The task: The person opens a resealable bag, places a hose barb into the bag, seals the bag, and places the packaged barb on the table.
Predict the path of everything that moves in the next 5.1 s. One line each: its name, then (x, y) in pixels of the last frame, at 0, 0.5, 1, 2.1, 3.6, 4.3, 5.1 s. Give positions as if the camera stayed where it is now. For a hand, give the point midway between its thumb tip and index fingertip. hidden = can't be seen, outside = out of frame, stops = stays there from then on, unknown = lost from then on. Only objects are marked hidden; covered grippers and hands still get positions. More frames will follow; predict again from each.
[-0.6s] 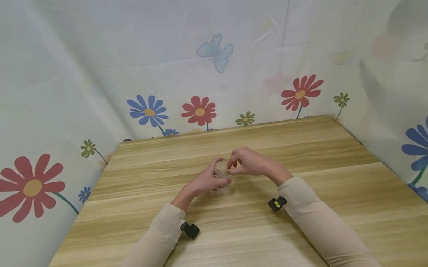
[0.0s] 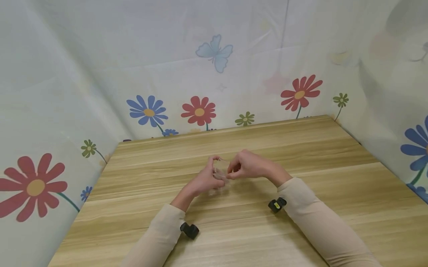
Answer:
clear resealable bag with metal hose barb: (221, 178) (224, 169) (226, 168) (225, 164) (226, 170) stops
left hand: (219, 169) (213, 161) (213, 156) (211, 154) (218, 154) (212, 155) (210, 156)
right hand: (224, 176) (231, 167) (235, 156) (226, 150) (220, 156) (228, 154) (232, 153)

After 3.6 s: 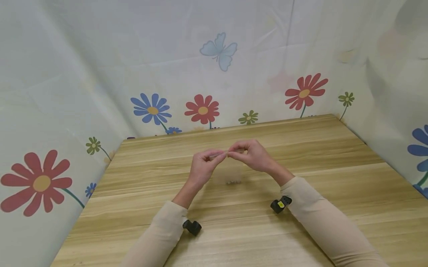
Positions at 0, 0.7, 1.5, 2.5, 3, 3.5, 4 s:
clear resealable bag with metal hose barb: (229, 168) (230, 168) (230, 166) (233, 192) (232, 189) (231, 187) (231, 185)
left hand: (221, 153) (216, 154) (213, 155) (214, 174) (213, 168) stops
right hand: (224, 154) (231, 153) (236, 152) (242, 175) (237, 166) stops

